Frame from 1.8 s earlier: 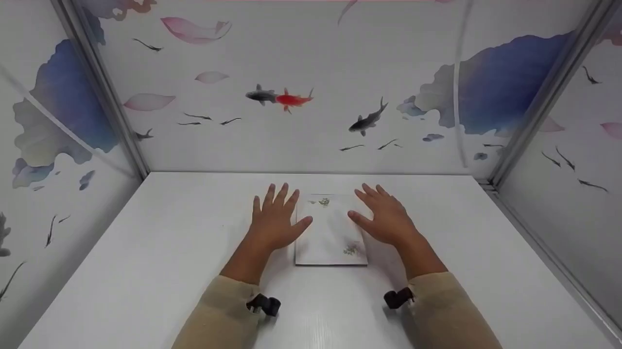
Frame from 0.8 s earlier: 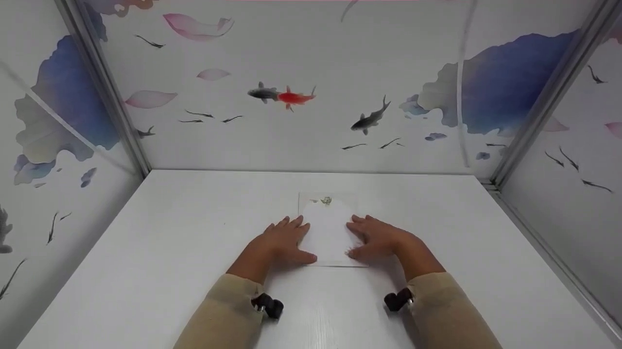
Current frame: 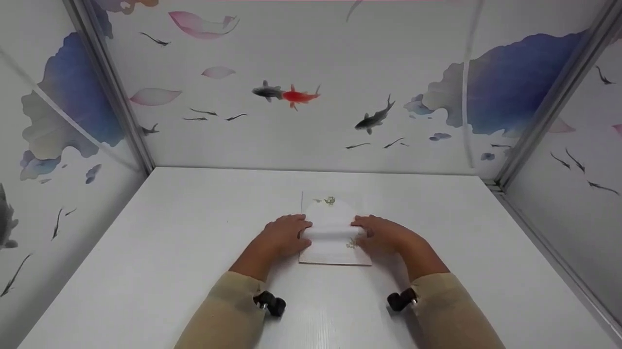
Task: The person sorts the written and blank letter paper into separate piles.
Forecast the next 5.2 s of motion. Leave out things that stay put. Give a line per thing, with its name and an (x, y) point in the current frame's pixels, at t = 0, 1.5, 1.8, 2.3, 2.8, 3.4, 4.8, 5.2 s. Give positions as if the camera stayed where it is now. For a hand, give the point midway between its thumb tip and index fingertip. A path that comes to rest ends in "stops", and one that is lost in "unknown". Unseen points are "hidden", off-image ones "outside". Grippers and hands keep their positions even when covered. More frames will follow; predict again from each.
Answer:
blank floral letter paper: (333, 227) (333, 211) (333, 212) (335, 209) (362, 204) (410, 209) (424, 232) (430, 234)
left hand: (315, 233) (306, 214) (306, 211) (308, 208) (334, 210) (379, 224) (392, 234) (375, 217)
right hand: (357, 232) (368, 207) (369, 208) (372, 206) (397, 205) (441, 210) (450, 222) (437, 205)

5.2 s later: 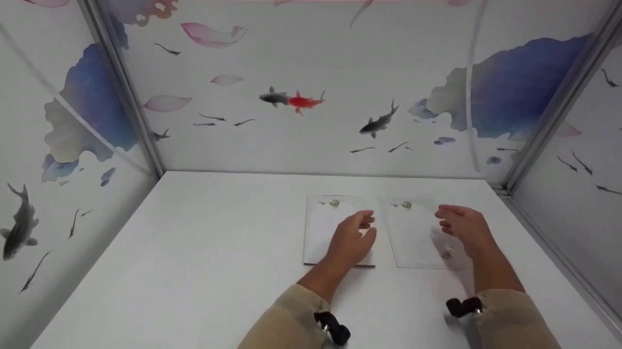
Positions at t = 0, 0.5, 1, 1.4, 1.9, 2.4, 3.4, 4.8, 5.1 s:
blank floral letter paper: (328, 226) (328, 226) (328, 226) (328, 226) (338, 230) (338, 231) (341, 230) (367, 208) (392, 211)
left hand: (379, 220) (324, 202) (305, 206) (321, 225) (321, 238) (320, 236) (317, 225) (339, 218) (363, 224)
right hand: (441, 209) (399, 204) (374, 209) (360, 229) (360, 240) (363, 236) (372, 226) (403, 209) (426, 212)

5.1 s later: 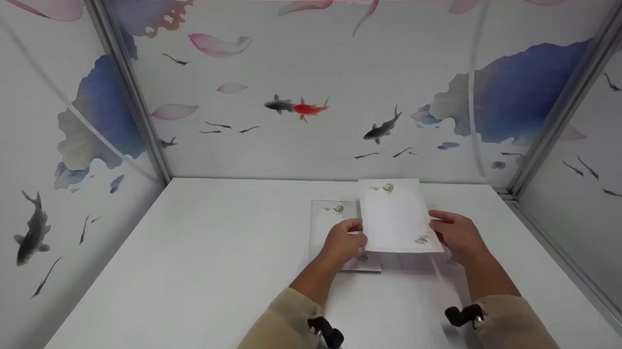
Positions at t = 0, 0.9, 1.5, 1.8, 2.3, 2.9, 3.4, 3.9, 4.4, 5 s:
blank floral letter paper: (397, 216) (427, 239) stops
blank floral letter paper: (328, 221) (328, 221) (328, 221) (328, 221) (328, 221) (328, 221) (328, 221) (346, 233) stops
left hand: (368, 229) (405, 248) (405, 247) (389, 236) (349, 216) (315, 211) (327, 234) (325, 242) stops
right hand: (431, 217) (463, 233) (462, 229) (443, 221) (406, 211) (374, 210) (366, 230) (363, 247) (365, 245) (370, 244)

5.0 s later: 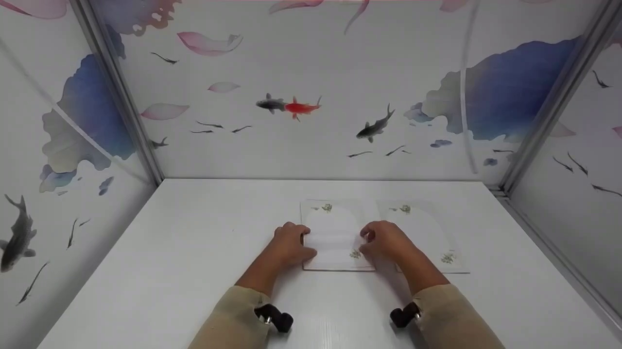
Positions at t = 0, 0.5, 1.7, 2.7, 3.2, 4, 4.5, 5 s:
blank floral letter paper: (335, 235) (337, 232) (343, 224) (415, 238) (423, 235) stops
left hand: (317, 241) (310, 228) (318, 219) (381, 227) (394, 237) (384, 229) (332, 213) (299, 206)
right hand: (364, 242) (371, 228) (377, 220) (448, 225) (458, 231) (443, 220) (403, 211) (364, 210)

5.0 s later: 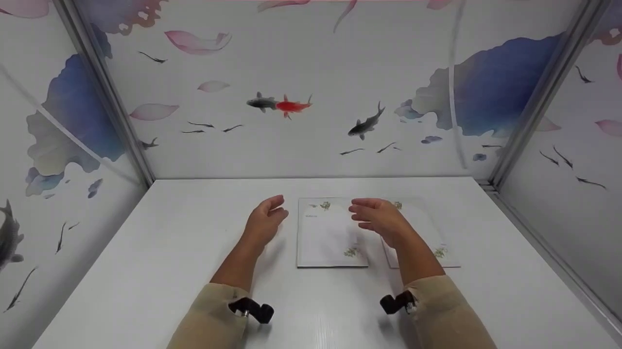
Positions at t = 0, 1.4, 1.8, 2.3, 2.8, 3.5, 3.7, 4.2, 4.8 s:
floral letter paper with writing: (331, 232) (327, 232) (327, 231) (325, 231) (324, 231) (319, 223) (314, 219) (281, 219) (246, 229)
left hand: (292, 204) (312, 240) (312, 239) (311, 240) (308, 234) (298, 225) (294, 222) (262, 221) (226, 228)
right hand: (356, 207) (353, 241) (356, 240) (357, 243) (358, 236) (357, 224) (352, 220) (321, 219) (287, 227)

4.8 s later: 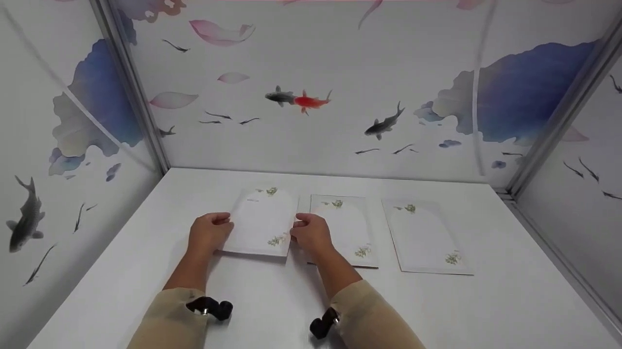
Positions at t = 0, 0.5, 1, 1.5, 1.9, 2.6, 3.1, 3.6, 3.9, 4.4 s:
left hand: (238, 219) (230, 223) (229, 221) (251, 209) (292, 209) (325, 218) (333, 239) (331, 239) (328, 237) (325, 236)
right hand: (299, 223) (292, 227) (293, 223) (308, 212) (339, 210) (364, 217) (354, 242) (357, 240) (360, 239) (365, 240)

